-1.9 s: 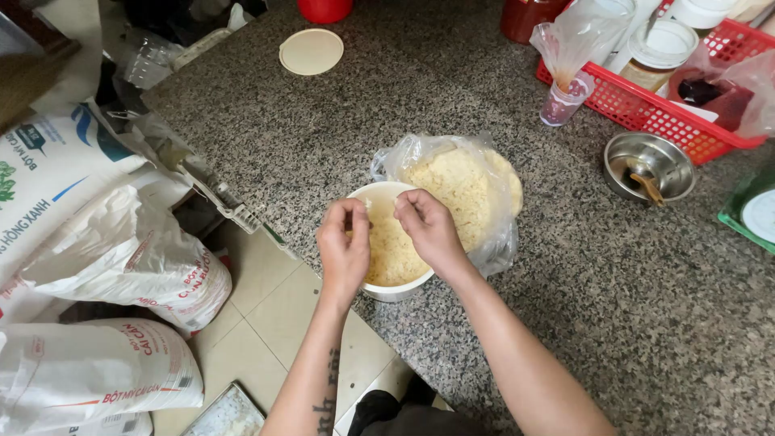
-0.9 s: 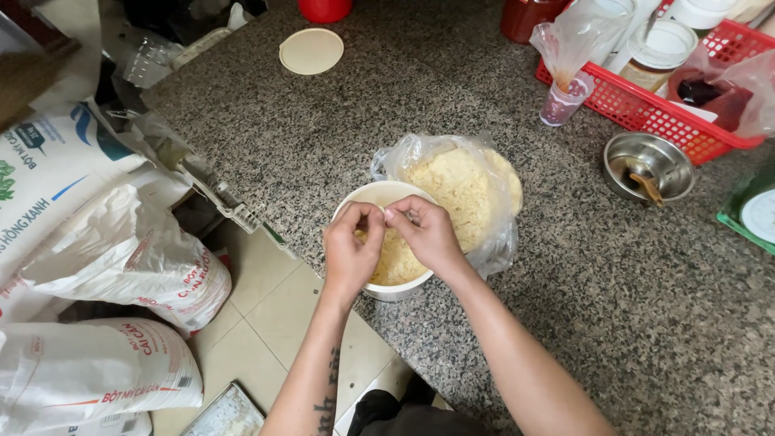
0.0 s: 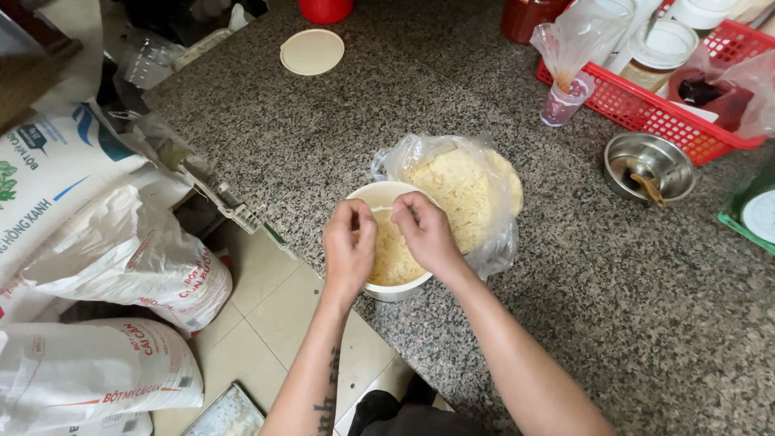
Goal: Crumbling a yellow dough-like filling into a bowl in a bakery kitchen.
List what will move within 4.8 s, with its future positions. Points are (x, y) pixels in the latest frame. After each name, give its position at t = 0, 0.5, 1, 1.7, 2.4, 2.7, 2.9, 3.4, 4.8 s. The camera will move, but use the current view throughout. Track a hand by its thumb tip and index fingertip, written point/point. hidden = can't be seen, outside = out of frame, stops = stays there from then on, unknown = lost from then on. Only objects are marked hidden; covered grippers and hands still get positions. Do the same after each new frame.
clump of pale yellow filling: (384, 210) (382, 209) (392, 211) (387, 213) (392, 213) (386, 214) (403, 222) (388, 213) (386, 206)
left hand: (368, 214)/(372, 214) (372, 213)/(375, 217) (361, 213)/(368, 220) (381, 215)/(379, 216) (357, 209)/(366, 216) (387, 220)/(380, 200) (395, 223)/(386, 199) (384, 218)/(386, 218) (369, 208)/(376, 213)
right hand: (399, 207)/(393, 211) (393, 209)/(388, 210) (399, 205)/(391, 208) (395, 208)/(388, 211) (399, 204)/(392, 206) (406, 199)/(387, 205) (411, 194)/(397, 184) (398, 212)/(387, 200) (399, 205)/(394, 209)

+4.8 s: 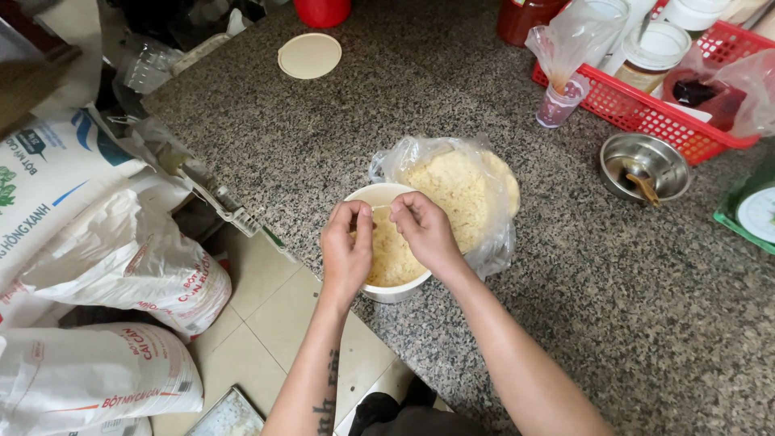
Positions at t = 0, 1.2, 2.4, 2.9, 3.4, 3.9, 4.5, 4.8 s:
left hand: (368, 210)/(375, 215) (376, 216)/(381, 225) (366, 216)/(370, 223) (384, 219)/(379, 217) (390, 221)/(382, 212) (363, 212)/(370, 213) (378, 218)/(380, 220) (375, 219)/(377, 223)
right hand: (397, 207)/(392, 211) (392, 213)/(389, 215) (401, 202)/(391, 211) (399, 223)/(386, 209) (394, 212)/(397, 195) (397, 207)/(390, 204) (389, 215)/(383, 212) (387, 219)/(383, 215)

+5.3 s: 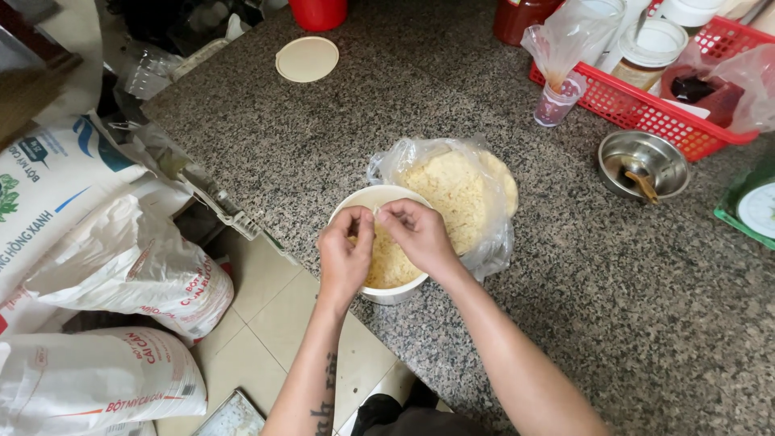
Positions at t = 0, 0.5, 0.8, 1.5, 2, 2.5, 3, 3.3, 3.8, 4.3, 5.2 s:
clump of pale yellow filling: (377, 213) (394, 214) (387, 214) (380, 226) (382, 222) (379, 221) (381, 222) (383, 222) (382, 223) (380, 224) hidden
left hand: (369, 216)/(375, 219) (364, 215)/(369, 220) (359, 217)/(369, 228) (377, 229)/(378, 231) (370, 223)/(372, 227) (371, 222)/(375, 226) (379, 226)/(377, 231) (371, 222)/(374, 230) (376, 226)/(379, 232) (370, 221)/(374, 227) (370, 221)/(375, 230)
right hand: (383, 217)/(381, 213) (403, 203)/(395, 209) (403, 200)/(388, 211) (402, 221)/(392, 197) (396, 215)/(391, 217) (387, 221)/(381, 218) (386, 223)/(382, 222) (391, 217)/(387, 217) (387, 223)/(384, 219) (390, 220)/(385, 220) (411, 200)/(389, 203)

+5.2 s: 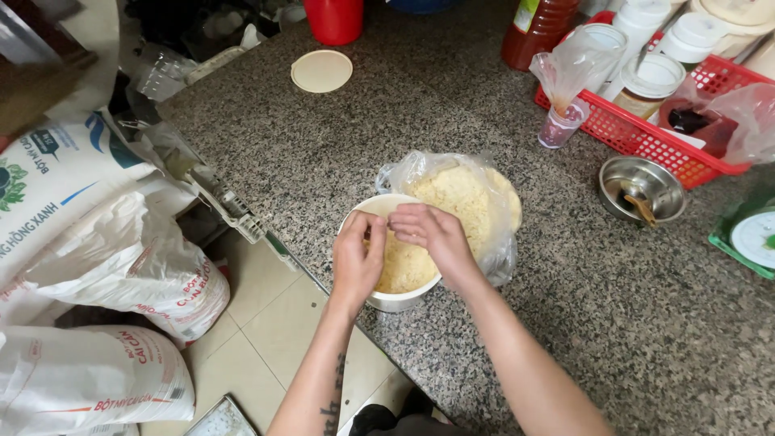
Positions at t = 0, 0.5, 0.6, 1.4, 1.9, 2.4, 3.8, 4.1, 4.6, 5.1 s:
clump of pale yellow filling: hidden hidden hidden hidden hidden (470, 215) (490, 190) (470, 191) (423, 215) (415, 230)
left hand: (382, 223)/(385, 232) (368, 227)/(373, 216) (367, 228)/(373, 217) (392, 236)/(399, 221) (408, 252)/(401, 223) (409, 249)/(402, 226) (411, 250)/(407, 231) (417, 237)/(414, 217) (410, 223)/(407, 218) (389, 216)/(394, 213)
right hand: (422, 205)/(400, 207) (408, 240)/(409, 235) (408, 245)/(407, 243) (441, 207)/(428, 191) (453, 247)/(447, 226) (477, 199)/(474, 201) (502, 175)/(492, 174) (481, 167)/(478, 174) (426, 192)/(415, 196) (404, 205)/(395, 212)

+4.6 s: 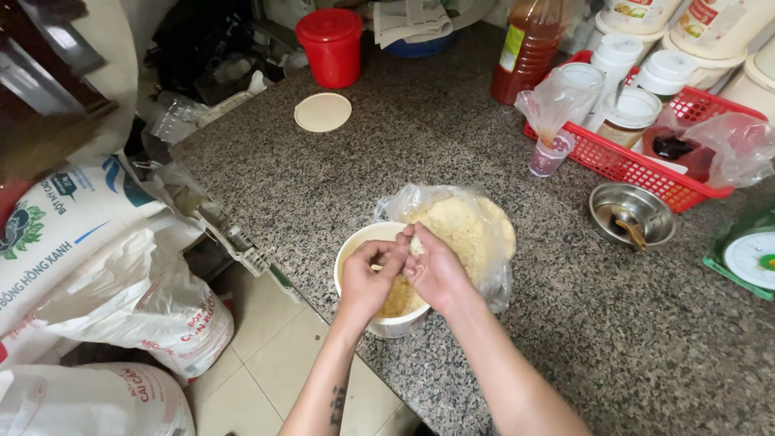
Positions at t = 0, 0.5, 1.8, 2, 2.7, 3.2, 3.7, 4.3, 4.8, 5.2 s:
clump of pale yellow filling: (417, 246) (409, 262) (392, 250) stops
left hand: (404, 254)/(401, 249) (383, 248)/(388, 245) (381, 248)/(387, 254) (386, 251)/(388, 256) (385, 252)/(388, 255) (380, 249)/(385, 256) (382, 249)/(387, 254) stops
right hand: (419, 223)/(408, 228) (397, 237)/(389, 244) (400, 245)/(394, 249) (395, 253)/(392, 250) (399, 244)/(393, 248) (399, 246)/(395, 248) (393, 251)/(390, 250) (397, 245)/(395, 245) (399, 245)/(395, 245) (403, 235)/(390, 249)

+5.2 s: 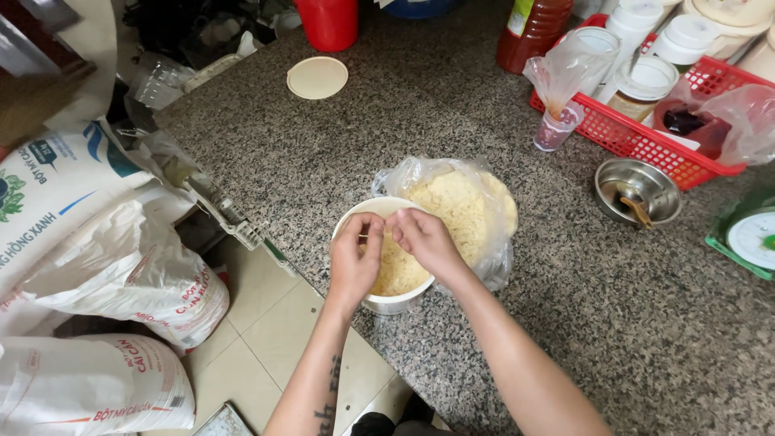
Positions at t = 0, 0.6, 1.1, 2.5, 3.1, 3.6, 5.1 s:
clump of pale yellow filling: (387, 224) (389, 223) (384, 224) (399, 227) (394, 227) (402, 233) (391, 226)
left hand: (379, 225)/(384, 227) (377, 223)/(382, 225) (374, 220)/(379, 227) (377, 226)/(381, 231) (376, 225)/(375, 224) (392, 234)/(390, 232) (370, 225)/(375, 226)
right hand: (403, 213)/(389, 226) (402, 222)/(388, 208) (393, 223)/(385, 225) (387, 229)/(383, 222) (390, 224)/(387, 224) (407, 209)/(391, 204) (405, 224)/(388, 210)

